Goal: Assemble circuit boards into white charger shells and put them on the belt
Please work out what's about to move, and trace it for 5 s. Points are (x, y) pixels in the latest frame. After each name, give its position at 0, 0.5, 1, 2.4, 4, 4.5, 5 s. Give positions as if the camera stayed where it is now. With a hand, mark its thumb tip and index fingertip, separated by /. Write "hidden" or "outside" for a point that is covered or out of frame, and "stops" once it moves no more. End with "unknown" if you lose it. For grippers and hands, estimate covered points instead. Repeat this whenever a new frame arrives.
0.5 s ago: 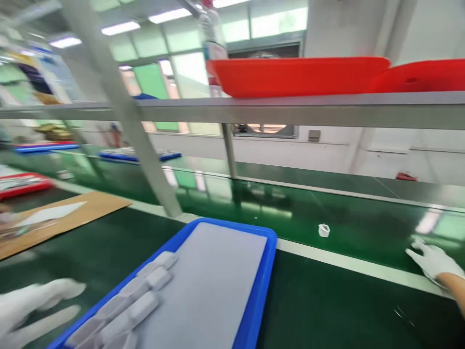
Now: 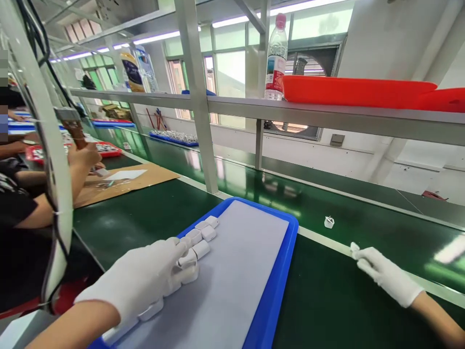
white charger shell: hidden (234, 268) (345, 325) (324, 295) hidden (326, 297) (333, 308)
circuit board with wired plug cap: (355, 250) (360, 293) (372, 308) (355, 300) (355, 314) (334, 287) (334, 296)
right hand: (363, 261)/(357, 259) (362, 303)/(354, 269) (385, 301)/(369, 283) (352, 301)/(339, 278) (349, 320)/(337, 269) (318, 314)/(339, 276) (327, 318)/(335, 295)

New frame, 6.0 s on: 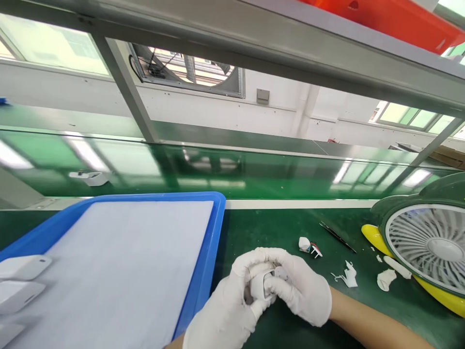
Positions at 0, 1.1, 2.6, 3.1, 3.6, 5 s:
white charger shell: (262, 285) (199, 297) (231, 206) stops
circuit board with wired plug cap: (309, 246) (309, 246) (309, 246) (304, 242) (293, 224) (288, 223)
white charger shell: hidden outside outside (60, 243) (118, 212) (260, 239)
left hand: (264, 290)/(272, 259) (241, 223)/(239, 241) unknown
right hand: (264, 286)/(251, 272) (280, 237)/(266, 250) (256, 262)/(253, 269) (305, 249)/(299, 241) (294, 236)/(281, 215) (283, 231)/(276, 215)

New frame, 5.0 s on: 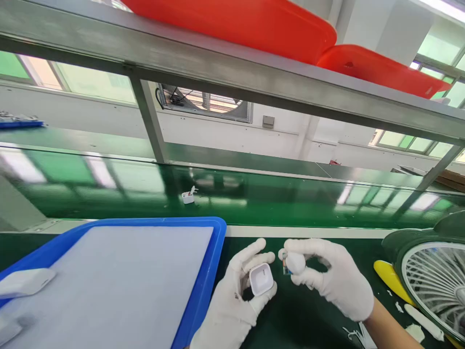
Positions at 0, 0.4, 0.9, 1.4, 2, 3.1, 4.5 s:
circuit board with wired plug cap: (294, 263) (282, 283) (278, 285) (278, 284) (262, 258) (275, 283) hidden
white charger shell: (261, 279) (262, 286) (262, 287) (265, 287) (256, 268) (270, 284) (275, 292)
left hand: (270, 281)/(262, 246) (273, 286)/(277, 263) (266, 287)/(274, 269) (266, 288)/(273, 273) (264, 259)/(260, 249) (267, 290)/(275, 270) (267, 295)/(279, 295)
right hand: (288, 272)/(281, 252) (284, 286)/(269, 254) (281, 287)/(258, 303) (277, 254)/(273, 309) (285, 267)/(277, 242) (278, 259)/(262, 254) (267, 304)/(249, 273)

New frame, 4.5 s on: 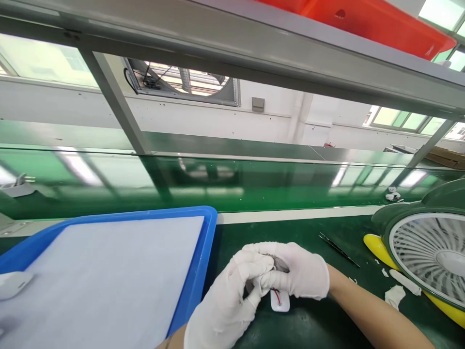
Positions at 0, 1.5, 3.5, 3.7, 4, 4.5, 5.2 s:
white charger shell: (263, 274) (263, 189) (239, 188) stops
white charger shell: (13, 285) (13, 285) (244, 254) (254, 265) (248, 261) (237, 252) (253, 277)
circuit board with wired plug cap: (393, 195) (393, 195) (329, 175) (309, 188) (264, 215) (260, 220) (258, 244)
left hand: (260, 276)/(271, 275) (254, 236)/(252, 240) (258, 254)/(262, 224) (261, 266)/(264, 225) (259, 258)/(260, 240) (247, 251)/(245, 230) (256, 259)/(260, 239)
right hand: (258, 284)/(240, 257) (260, 192)/(261, 187) (322, 172)/(319, 172) unknown

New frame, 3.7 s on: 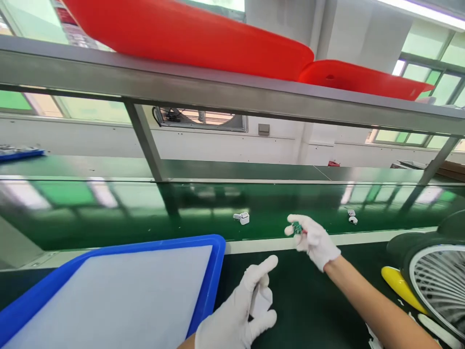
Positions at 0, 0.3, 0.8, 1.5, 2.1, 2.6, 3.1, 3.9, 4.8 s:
white charger shell: (260, 302) (253, 294) (241, 283) (255, 307) (256, 312) (258, 313) (246, 281) (240, 282) (249, 295)
circuit board with wired plug cap: (314, 221) (272, 253) (268, 256) (265, 281) (266, 288) (257, 277) (248, 265) (226, 272) (244, 298)
left hand: (269, 306)/(271, 257) (266, 297)/(268, 274) (254, 288)/(252, 262) (263, 297)/(267, 273) (258, 307)/(267, 278) (261, 306)/(262, 309) (256, 272)/(247, 272) (252, 271)/(241, 278) (261, 307)/(261, 278)

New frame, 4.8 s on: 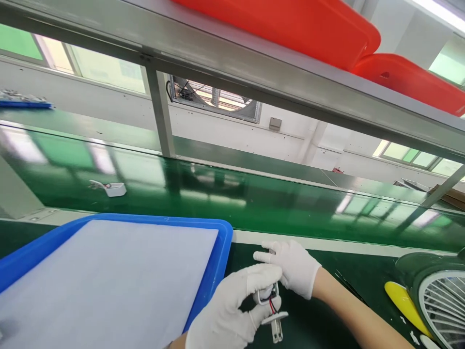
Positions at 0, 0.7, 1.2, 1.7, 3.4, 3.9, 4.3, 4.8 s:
white charger shell: (266, 291) (275, 274) (279, 272) (254, 263) (291, 217) stops
circuit board with wired plug cap: (269, 294) (270, 286) (269, 283) hidden hidden hidden hidden hidden
white charger shell: outside outside outside outside hidden hidden (235, 273) (255, 256)
left hand: (274, 304)/(278, 274) (264, 297)/(275, 267) (268, 296)/(274, 273) (261, 245)/(248, 268) unknown
right hand: (268, 269)/(259, 257) (263, 281)/(253, 270) (269, 275)/(249, 257) (270, 257)/(252, 249) unknown

